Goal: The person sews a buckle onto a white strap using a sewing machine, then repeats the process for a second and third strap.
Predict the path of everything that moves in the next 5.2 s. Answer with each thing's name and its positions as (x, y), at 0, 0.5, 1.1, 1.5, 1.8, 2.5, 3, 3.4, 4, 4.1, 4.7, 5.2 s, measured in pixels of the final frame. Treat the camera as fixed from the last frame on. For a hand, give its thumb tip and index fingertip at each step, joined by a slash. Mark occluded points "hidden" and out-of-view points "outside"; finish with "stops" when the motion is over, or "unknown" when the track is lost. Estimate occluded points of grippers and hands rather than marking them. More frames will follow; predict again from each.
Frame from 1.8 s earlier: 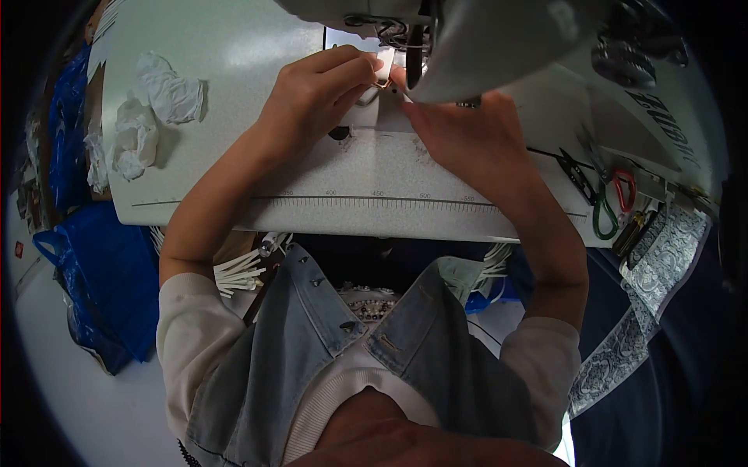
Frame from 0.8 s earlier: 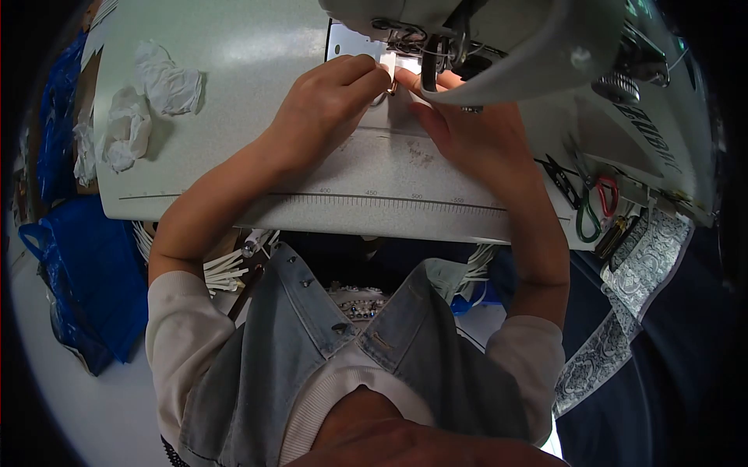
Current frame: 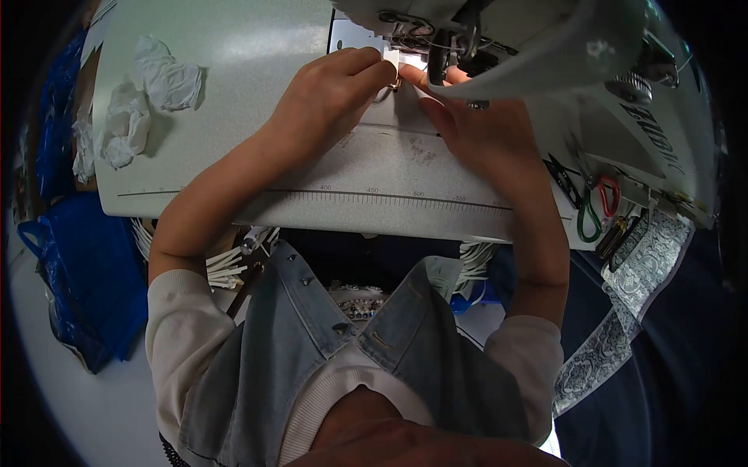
white strap with gold buckles: (392, 62) (389, 74) (388, 72) (387, 82) (387, 80) (387, 77) (386, 75) (389, 80) (386, 78) (384, 77) (388, 71) (389, 66)
left hand: (377, 89)/(386, 77) (364, 86)/(378, 77) (366, 83)/(384, 74) (378, 87)/(381, 76) (375, 89)/(381, 75) (368, 84)/(385, 68) (369, 85)/(370, 68) (373, 89)/(380, 75) (374, 84)/(373, 78) (374, 81)/(372, 76) (376, 76)/(375, 69) (373, 70)/(374, 61)
right hand: (426, 103)/(405, 71) (426, 108)/(418, 89) (403, 146)/(392, 93) (404, 143)/(389, 93) (423, 125)/(427, 101) (429, 116)/(423, 103) (414, 125)/(413, 105) (418, 137)/(398, 98) (416, 128)/(386, 89) (414, 126)/(384, 87) (418, 116)/(391, 84) (416, 111)/(393, 80)

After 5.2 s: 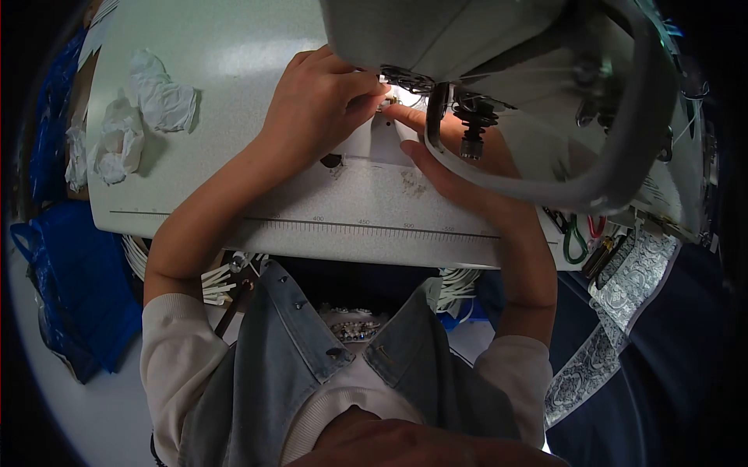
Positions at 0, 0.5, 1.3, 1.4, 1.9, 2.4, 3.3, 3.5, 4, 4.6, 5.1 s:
white strap with gold buckles: (389, 98) (388, 95) (385, 89) (386, 84) (257, 79) (233, 80) (240, 82) (241, 82) (234, 89) stops
left hand: (373, 102)/(375, 92) (374, 93)/(373, 85) (361, 75)/(366, 68) (334, 73)/(332, 65) (336, 84)/(346, 72) (328, 99)/(344, 86) (327, 99)/(345, 85) (327, 94)/(345, 80) (346, 92)/(358, 84) (340, 95)/(363, 88) (339, 91)/(365, 82)
right hand: (414, 145)/(393, 112) (415, 143)/(395, 108) (482, 118)/(472, 107) (479, 104)/(468, 99) (395, 101)/(408, 88) (412, 105)/(407, 80) (408, 119)/(395, 97) (414, 115)/(403, 103) (417, 119)/(395, 93) (417, 127)/(391, 100) (419, 118)/(390, 90)

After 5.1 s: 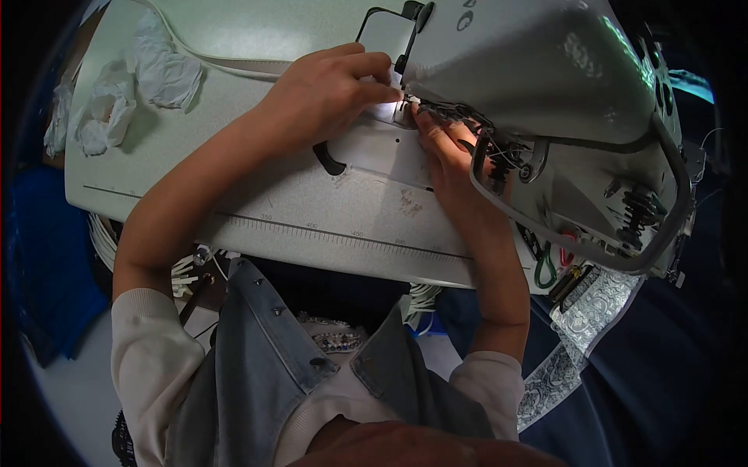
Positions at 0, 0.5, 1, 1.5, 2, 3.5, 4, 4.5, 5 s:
white strap with gold buckles: (251, 70) (231, 149) (297, 226) (294, 228) (289, 220) (293, 216) (293, 218) (293, 220) hidden
left hand: (362, 98)/(390, 95) (379, 135)/(395, 119) (385, 135)/(393, 120) (370, 143)/(389, 118) (376, 137)/(393, 113) (380, 135)/(410, 118) stops
right hand: (432, 140)/(414, 108) (454, 144)/(470, 116) (431, 127)/(429, 103) (690, 244)/(687, 235) (672, 255)/(669, 245) (671, 267)/(675, 246) (652, 267)/(657, 246) (661, 265)/(665, 252) (673, 255)/(671, 241)

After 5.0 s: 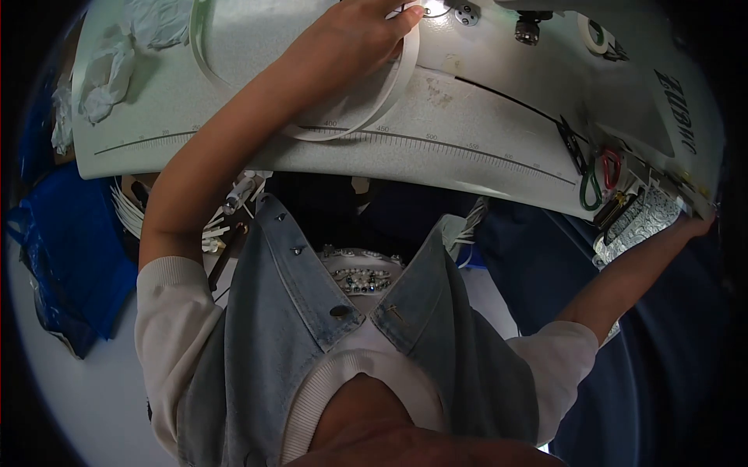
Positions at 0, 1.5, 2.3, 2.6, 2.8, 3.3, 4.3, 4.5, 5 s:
white strap with gold buckles: hidden (306, 154) (330, 137) (387, 129) (391, 116) (395, 72) outside outside outside
right hand: (711, 204)/(709, 189) (689, 249)/(683, 237) (470, 135)/(480, 128) (398, 119)/(392, 99) (399, 104)/(390, 83) (401, 63)/(398, 36) (393, 62)/(391, 46) (392, 62)/(388, 42) (398, 61)/(386, 36)

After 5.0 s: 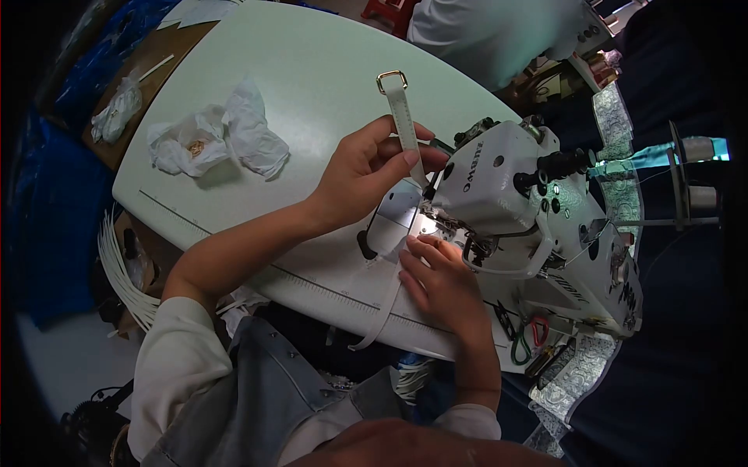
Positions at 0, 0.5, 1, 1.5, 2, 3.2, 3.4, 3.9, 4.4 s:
white strap with gold buckles: (415, 224) (406, 246) (407, 240) (407, 255) (406, 258) (404, 259) (405, 258) (403, 257) hidden
left hand: (414, 156)/(427, 134) (415, 210)/(438, 210) (415, 204)/(437, 201) (402, 165)/(412, 160) (405, 208)/(413, 205) (402, 240)/(412, 219) stops
right hand: (408, 275)/(406, 256) (408, 276)/(409, 257) (408, 278)/(406, 261) (403, 316)/(398, 292) (408, 297)/(408, 267) (407, 297)/(401, 269) (408, 296)/(401, 267) (425, 314)/(420, 278) (632, 317)/(630, 308)

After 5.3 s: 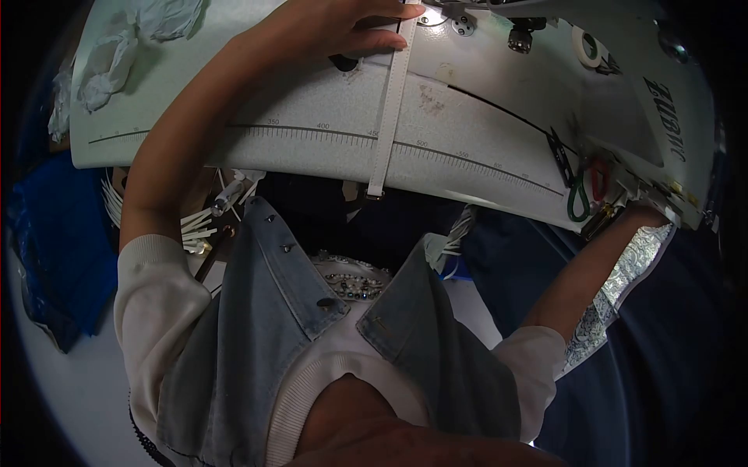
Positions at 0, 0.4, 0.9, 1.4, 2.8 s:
white strap with gold buckles: hidden hidden hidden (395, 65) (297, 86)
right hand: (673, 211)/(674, 194) (658, 241)/(659, 236) (667, 240)/(668, 232) (683, 283)/(690, 261) (328, 253)/(316, 256)

